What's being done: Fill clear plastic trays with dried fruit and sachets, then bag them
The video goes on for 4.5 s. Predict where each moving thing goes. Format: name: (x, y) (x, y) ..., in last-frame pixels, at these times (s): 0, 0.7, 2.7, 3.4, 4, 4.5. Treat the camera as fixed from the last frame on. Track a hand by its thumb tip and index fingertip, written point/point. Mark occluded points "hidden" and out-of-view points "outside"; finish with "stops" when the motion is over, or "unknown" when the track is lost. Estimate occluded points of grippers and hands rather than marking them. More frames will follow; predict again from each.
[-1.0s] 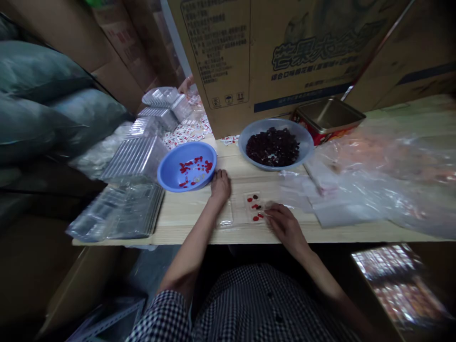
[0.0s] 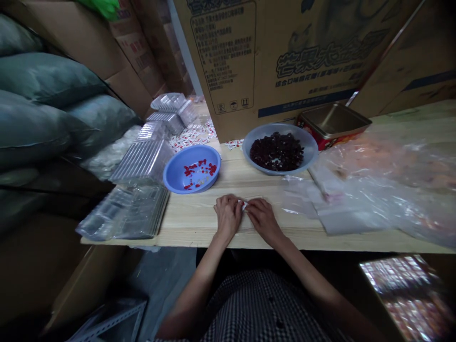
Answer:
bunch of white and red sachets: (234, 144) (234, 144) hidden hidden (237, 169) (237, 172)
left hand: (241, 203)/(241, 201) (235, 189)/(239, 188) unknown
right hand: (250, 213)/(243, 211) (247, 218)/(242, 204) (284, 181)/(278, 179) (285, 182)/(279, 180) (277, 179)/(274, 180) (263, 188)/(259, 178)

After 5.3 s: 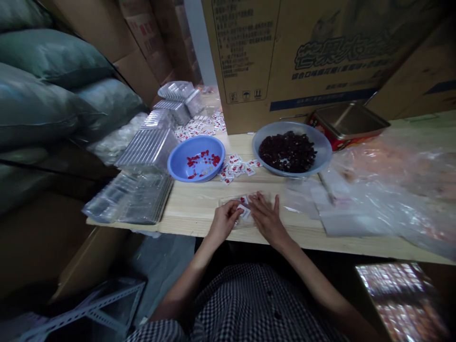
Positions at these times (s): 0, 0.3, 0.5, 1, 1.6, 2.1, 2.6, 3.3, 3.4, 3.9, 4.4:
orange mango pieces: hidden hidden hidden hidden hidden hidden outside (235, 196) (235, 197) (236, 200) (232, 207)
left hand: (243, 210)/(244, 206) (247, 210)/(248, 202) (242, 208)/(246, 195) (222, 207)/(220, 193) unknown
right hand: (257, 214)/(246, 206) (261, 230)/(254, 218) (250, 236)/(242, 218) (324, 219)/(323, 208) outside unknown

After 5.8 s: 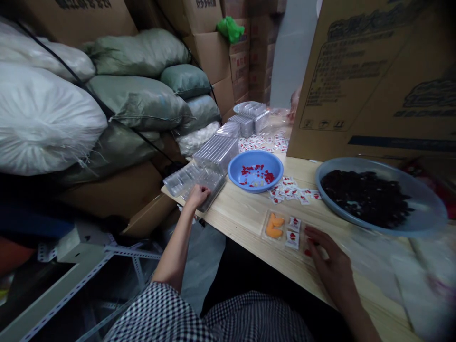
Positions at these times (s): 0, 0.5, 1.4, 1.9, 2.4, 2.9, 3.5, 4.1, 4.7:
clear plastic tray: (292, 234) (292, 234) (295, 231) (290, 226) (292, 234) (301, 243) (285, 232) (353, 254) (343, 257)
red dried fruit pieces: (309, 238) (309, 238) (309, 238) (309, 238) (312, 245) (320, 248) (305, 232) (379, 260) (363, 256)
small white and red sachet: (294, 223) (294, 223) (294, 223) (294, 223) (297, 224) (299, 230) (286, 219) (349, 238) (343, 243)
small white and red sachet: (292, 238) (292, 238) (292, 238) (292, 238) (292, 240) (302, 253) (290, 241) (357, 267) (350, 269)
orange mango pieces: (274, 226) (274, 226) (274, 226) (274, 226) (276, 225) (281, 240) (269, 232) (326, 251) (320, 255)
clear plastic lid: (207, 185) (206, 185) (297, 237) (290, 224) (292, 233) (300, 242) (285, 231) (353, 253) (343, 256)
small clear plastic bag: hidden hidden hidden hidden (376, 256) (376, 256) (377, 259) (397, 265) (390, 263)
left hand: (210, 192)/(209, 196) (205, 194)/(207, 192) (276, 221)/(274, 222) (269, 206)/(270, 203) (274, 212)/(268, 208) (287, 239)/(284, 232) (275, 232)/(274, 224) (332, 248)/(326, 239) (329, 256)/(318, 243)
right hand: (310, 244)/(305, 233) (314, 245)/(309, 235) (330, 239)/(332, 236) (316, 226)/(319, 226) (323, 235)/(322, 230) (344, 245)/(341, 238) (412, 293)/(409, 296) (396, 285)/(399, 295) (392, 282)/(390, 283)

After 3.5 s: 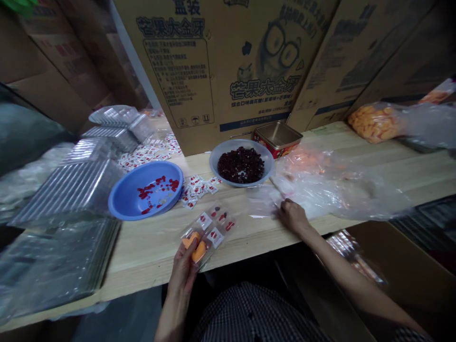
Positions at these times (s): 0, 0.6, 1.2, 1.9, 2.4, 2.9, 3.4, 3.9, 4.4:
clear plastic tray: (207, 233) (250, 215) (246, 222) (253, 233) (254, 233) (254, 237) (245, 227) (236, 232) (226, 228)
red dried fruit pieces: (222, 219) (263, 206) (257, 210) hidden hidden hidden (256, 220) (244, 213) (231, 207)
small white and red sachet: (204, 220) (246, 204) (244, 211) (251, 223) (251, 221) (250, 226) (242, 225) (231, 220) (220, 219)
small white and red sachet: (215, 237) (256, 221) (254, 226) (261, 238) (260, 237) (258, 237) (256, 238) (245, 228) (234, 221)
orange mango pieces: (194, 246) (236, 227) (234, 233) (242, 244) (240, 241) (240, 249) (226, 246) (232, 244) (222, 241)
clear plastic lid: (207, 232) (250, 214) (246, 221) (253, 232) (254, 232) (254, 236) (245, 226) (235, 231) (226, 227)
small clear plastic bag: (265, 202) (271, 200) (269, 201) (268, 205) (267, 206) (265, 214) (252, 218) (235, 229) (227, 227)
left hand: (199, 241)/(196, 233) (239, 221)/(235, 215) (239, 229)/(232, 222) (245, 238)/(239, 231) (245, 235)/(239, 227) (245, 242)/(240, 234) (240, 246)/(233, 239) (226, 260)/(226, 259) (210, 249)/(206, 255)
right hand: (281, 211)/(281, 213) (274, 214)/(278, 217) (272, 213)/(272, 215) (267, 213)/(266, 210) (260, 208)/(259, 213) (255, 226)/(254, 230) (228, 239)/(228, 244) (214, 260)/(213, 265) (221, 273)/(217, 242)

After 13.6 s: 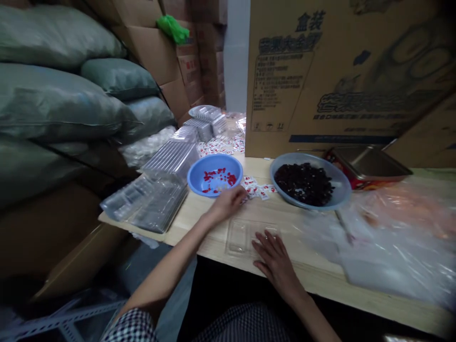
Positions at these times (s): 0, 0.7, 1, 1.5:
left hand: (242, 195)/(244, 196) (227, 182)/(228, 181) (228, 178)/(225, 177) (224, 178)/(222, 177)
right hand: (259, 259)/(252, 243) (311, 184)/(307, 182) (301, 185)/(300, 183) (306, 183)/(305, 185)

